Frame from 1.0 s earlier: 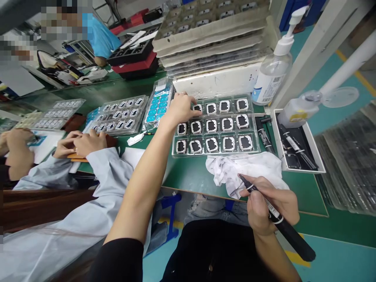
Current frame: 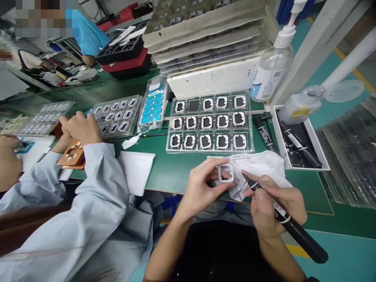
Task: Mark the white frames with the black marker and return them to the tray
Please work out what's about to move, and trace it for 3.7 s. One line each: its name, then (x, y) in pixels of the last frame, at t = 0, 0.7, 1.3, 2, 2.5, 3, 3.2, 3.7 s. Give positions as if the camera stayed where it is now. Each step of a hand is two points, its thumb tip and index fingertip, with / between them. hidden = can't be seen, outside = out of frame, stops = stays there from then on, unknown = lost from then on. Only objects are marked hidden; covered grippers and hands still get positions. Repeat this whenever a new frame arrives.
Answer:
black marker: (283, 217) (268, 208) (266, 208) (260, 213) (264, 211) (270, 209) (272, 211) (277, 207)
white square frame: (226, 173) (230, 175) (231, 175) (231, 175) (232, 176) stops
left hand: (235, 184)/(230, 163) (234, 182)/(233, 167) (232, 180)/(232, 168) (229, 179)/(233, 168) (231, 178)/(234, 168) (233, 180)/(233, 167) (239, 185)/(232, 167) (243, 188)/(231, 168)
right hand: (250, 190)/(256, 189) (236, 183)/(240, 180) (237, 182)/(239, 178) (235, 181)/(233, 184) (237, 180)/(237, 180) (238, 181)/(240, 181) (240, 185)/(239, 185) (247, 185)/(246, 189)

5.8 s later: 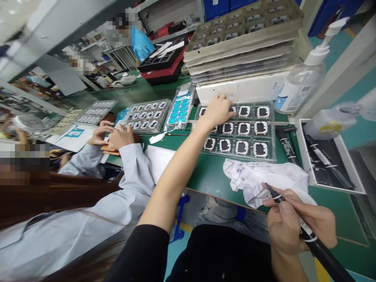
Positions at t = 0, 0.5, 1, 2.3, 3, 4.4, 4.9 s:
black marker: hidden hidden (297, 228) (280, 224) (283, 223) (294, 223) (301, 230)
white square frame: (232, 111) (237, 143) (243, 180) (246, 185) (245, 185) (244, 182) (222, 138)
left hand: (232, 113)/(230, 109) (236, 108)/(239, 98) (254, 194)/(247, 170) (248, 192)/(246, 177) (248, 194)/(246, 177) (255, 193)/(244, 172) (232, 145)/(222, 130)

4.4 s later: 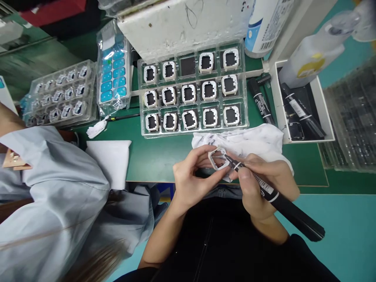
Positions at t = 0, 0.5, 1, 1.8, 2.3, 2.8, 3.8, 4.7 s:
black marker: (274, 197) (280, 200) (274, 197) (276, 190) (268, 194) (262, 192) (258, 195) (274, 197)
white square frame: (219, 158) (182, 108) (190, 64) (188, 65) stops
white square frame: (206, 62) (206, 62) (206, 62) (194, 67) (217, 155) (219, 156) (219, 159) (218, 160)
left hand: (231, 168)/(216, 148) (195, 116)/(176, 94) (201, 64)/(200, 49) (211, 77)/(201, 46) (232, 170)/(218, 144) (227, 164)/(220, 147) (223, 162)/(220, 149) (233, 170)/(222, 150)
right hand: (232, 168)/(231, 171) (246, 171)/(247, 173) (241, 168)/(249, 169) (243, 165)/(260, 159) (232, 169)/(243, 167) (225, 166)/(231, 165) (225, 165)/(228, 163) (232, 171)/(239, 173)

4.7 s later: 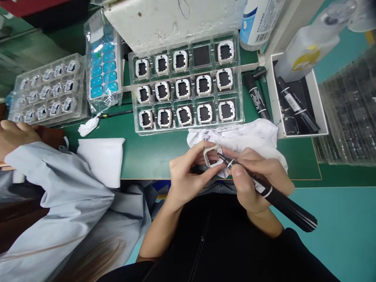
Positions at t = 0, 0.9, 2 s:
black marker: (267, 192) (260, 194) hidden
white square frame: (213, 156) (210, 155) (205, 111)
left hand: (228, 166)/(217, 146) (224, 165)/(213, 144) (219, 117)/(203, 95)

